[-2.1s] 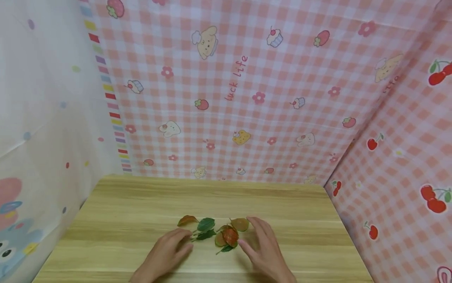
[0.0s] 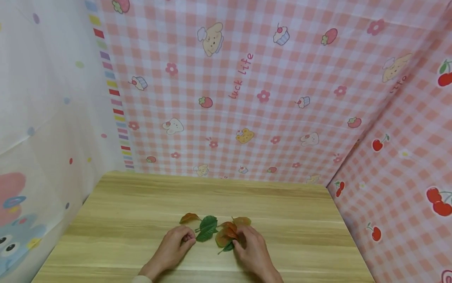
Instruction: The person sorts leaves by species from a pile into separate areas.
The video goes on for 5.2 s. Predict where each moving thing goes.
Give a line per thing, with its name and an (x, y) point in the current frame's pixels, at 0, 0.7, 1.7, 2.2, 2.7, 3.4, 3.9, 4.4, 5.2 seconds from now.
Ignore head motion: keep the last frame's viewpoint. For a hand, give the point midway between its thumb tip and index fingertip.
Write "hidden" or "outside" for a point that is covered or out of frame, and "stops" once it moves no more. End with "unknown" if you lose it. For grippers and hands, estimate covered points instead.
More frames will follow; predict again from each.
red-orange leaf: (232, 232) (234, 232) (259, 222) (276, 215) (265, 212) (259, 213) stops
green leaf: (205, 235) (205, 235) (205, 235) (205, 235) (205, 235) (204, 234) (204, 235) (205, 235) (196, 229)
right hand: (233, 233) (240, 230) (258, 216) (275, 210) (266, 208) (260, 210) stops

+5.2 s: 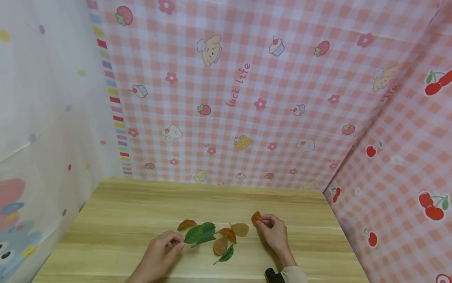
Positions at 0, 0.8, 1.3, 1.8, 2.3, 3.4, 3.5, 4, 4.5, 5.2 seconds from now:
green leaf: (194, 234) (158, 215) (136, 208) (132, 210) stops
left hand: (187, 240) (153, 223) (134, 216) (128, 214) (129, 215) (130, 212) (134, 212) (159, 216) (188, 232) (214, 247)
right hand: (256, 217) (256, 217) (256, 217) (256, 217) (256, 217) (264, 215) (263, 216) (258, 221) (246, 229) (228, 245)

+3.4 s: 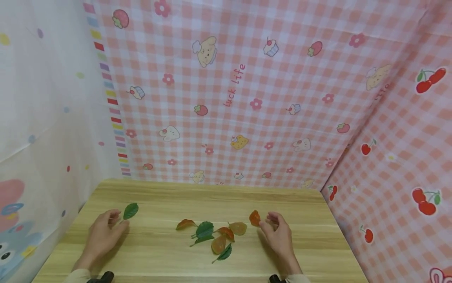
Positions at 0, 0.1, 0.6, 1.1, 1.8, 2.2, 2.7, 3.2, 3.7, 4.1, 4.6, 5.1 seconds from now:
dark green leaf: (225, 253) (225, 253) (225, 253) (225, 253) (225, 253) (223, 255) (223, 257) (223, 258) (225, 261) (225, 262) (228, 262) (230, 263)
left hand: (129, 213) (132, 212) (157, 216) (186, 231) (212, 246) (216, 244) (217, 246) (216, 246) (216, 247) stops
right hand: (261, 214) (261, 215) (255, 220) (244, 228) (226, 244) (224, 246) (225, 247) (225, 248) (226, 249) (226, 250) (229, 251) (232, 251)

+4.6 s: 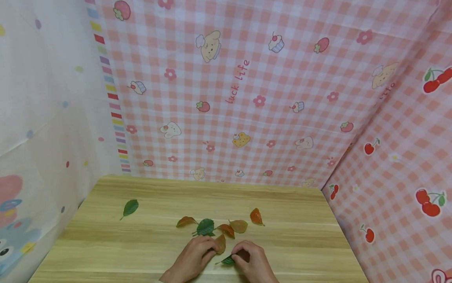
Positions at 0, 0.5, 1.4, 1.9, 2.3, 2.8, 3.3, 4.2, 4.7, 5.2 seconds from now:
orange leaf with tan underside: (220, 244) (223, 245) (225, 231) (229, 233) (231, 233) (229, 230) (232, 227) (255, 215) (261, 208) (264, 207)
dark green leaf: (228, 260) (231, 261) (235, 266) (237, 266) (237, 265) (239, 266) (243, 266) (256, 265) stops
left hand: (218, 247) (219, 247) (226, 236) (227, 229) (226, 225) (226, 223) (232, 224) (254, 211) (261, 202) (267, 202)
right hand: (230, 249) (233, 249) (237, 255) (238, 255) (239, 255) (240, 256) (245, 256) (258, 257) stops

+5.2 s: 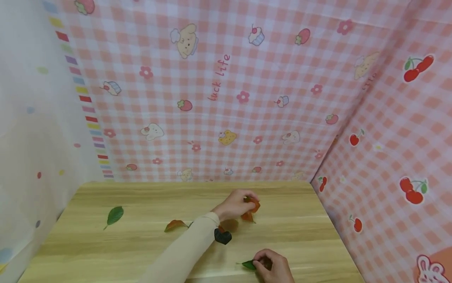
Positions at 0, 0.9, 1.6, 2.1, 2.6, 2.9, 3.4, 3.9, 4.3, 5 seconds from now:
orange leaf with tan underside: (253, 205) (258, 209) stops
dark green leaf: (249, 265) (249, 265) (248, 265) (249, 264) (248, 265) (248, 265) (249, 264) (247, 255) (248, 254) (243, 256)
left hand: (256, 200) (255, 203) (255, 206) (256, 205) (257, 203) (256, 200) (254, 195) (242, 196) (227, 202) (194, 217)
right hand: (250, 255) (250, 256) (251, 255) (251, 256) (251, 256) (251, 256) (251, 255) (250, 252) (249, 249) (246, 245)

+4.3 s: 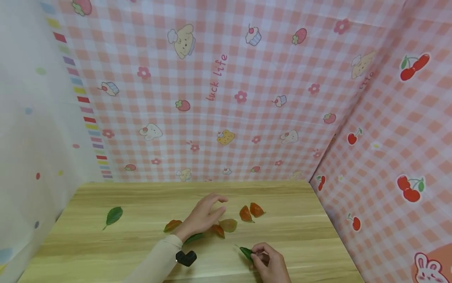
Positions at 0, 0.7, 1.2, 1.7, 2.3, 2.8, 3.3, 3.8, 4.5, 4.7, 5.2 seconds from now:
dark green leaf: (246, 253) (242, 255) (238, 250) (238, 237) (209, 233) (179, 229) (152, 223) (143, 214) (136, 213) (135, 213) (131, 213)
left hand: (226, 201) (193, 217) (177, 226) (164, 237) (152, 251) (122, 243) (109, 232) stops
right hand: (248, 248) (244, 245) (239, 241) (233, 227) (207, 229) (178, 225) (153, 222) (145, 215) (138, 213) (136, 213) (133, 212)

